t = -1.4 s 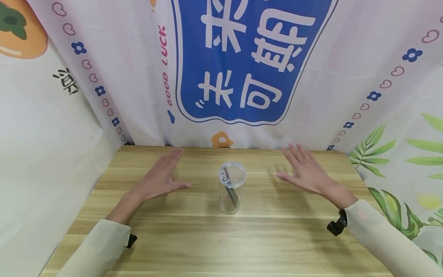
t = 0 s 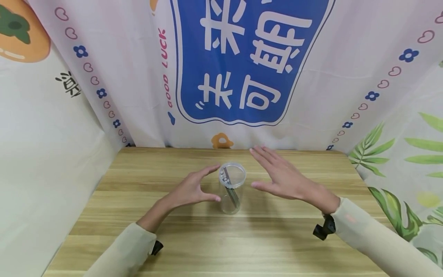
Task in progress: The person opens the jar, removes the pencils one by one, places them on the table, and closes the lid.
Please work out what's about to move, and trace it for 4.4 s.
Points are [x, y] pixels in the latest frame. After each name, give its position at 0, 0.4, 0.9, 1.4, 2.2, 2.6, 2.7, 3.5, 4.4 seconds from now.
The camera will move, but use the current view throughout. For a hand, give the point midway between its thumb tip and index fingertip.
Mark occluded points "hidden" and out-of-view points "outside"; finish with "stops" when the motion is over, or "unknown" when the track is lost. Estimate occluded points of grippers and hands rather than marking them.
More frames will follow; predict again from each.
right hand: [244, 167] [236, 171] [230, 175] stops

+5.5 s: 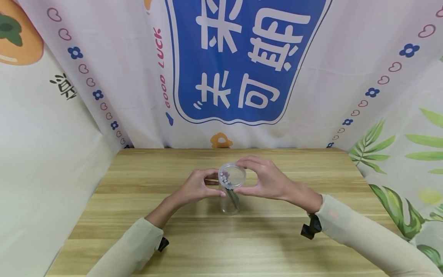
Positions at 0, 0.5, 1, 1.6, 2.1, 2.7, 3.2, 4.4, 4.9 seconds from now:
clear round plastic lid: [232, 175] [232, 175] [231, 176] [233, 173] [249, 169] [265, 179] [264, 200] [251, 227] [251, 227]
right hand: [229, 179] [226, 177] [226, 176] [228, 174] [243, 170] [260, 181] [258, 202] [246, 229] [247, 223]

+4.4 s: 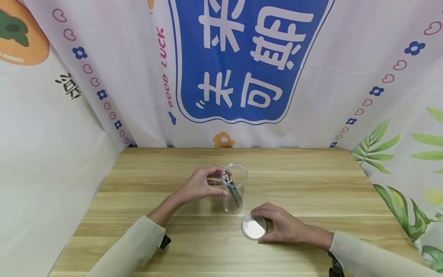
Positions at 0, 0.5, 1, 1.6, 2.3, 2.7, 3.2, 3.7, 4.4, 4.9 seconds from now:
right hand: [248, 228] [249, 222] [250, 203] [252, 183] [240, 174] [234, 174] [229, 178] stops

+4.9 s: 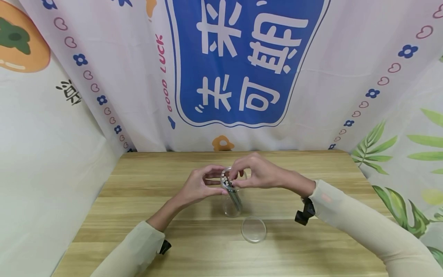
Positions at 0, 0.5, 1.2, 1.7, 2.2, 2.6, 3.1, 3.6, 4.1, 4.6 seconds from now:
dark striped pencil: hidden [237, 192] [240, 188] [240, 186] [242, 178] [243, 170] [248, 161] [252, 154] [260, 145] [273, 150]
right hand: [225, 183] [228, 178] [233, 174] [234, 172] [235, 162] [239, 150] [247, 136] [256, 125] [269, 117] [278, 122]

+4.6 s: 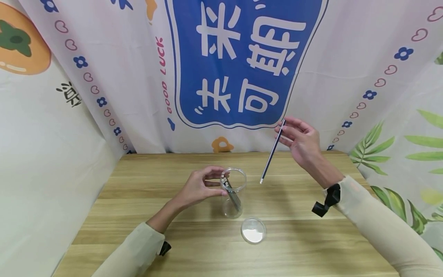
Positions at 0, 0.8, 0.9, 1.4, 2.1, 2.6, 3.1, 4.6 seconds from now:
dark striped pencil: [273, 151] [272, 175] [272, 176] [269, 184] [266, 190] [263, 193] stops
right hand: [277, 123] [266, 148] [265, 150] [261, 158] [258, 167] [253, 171] [251, 172] [251, 173]

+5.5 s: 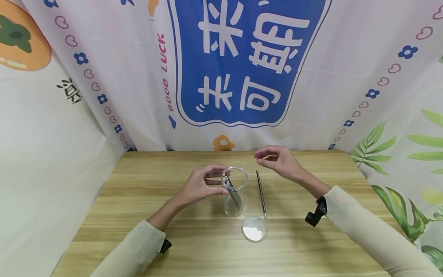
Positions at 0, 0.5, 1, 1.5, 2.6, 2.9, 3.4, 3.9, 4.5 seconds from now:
right hand: [250, 159] [241, 165] [232, 173] [224, 179] [224, 179] [224, 179] [224, 179] [225, 177] [230, 169]

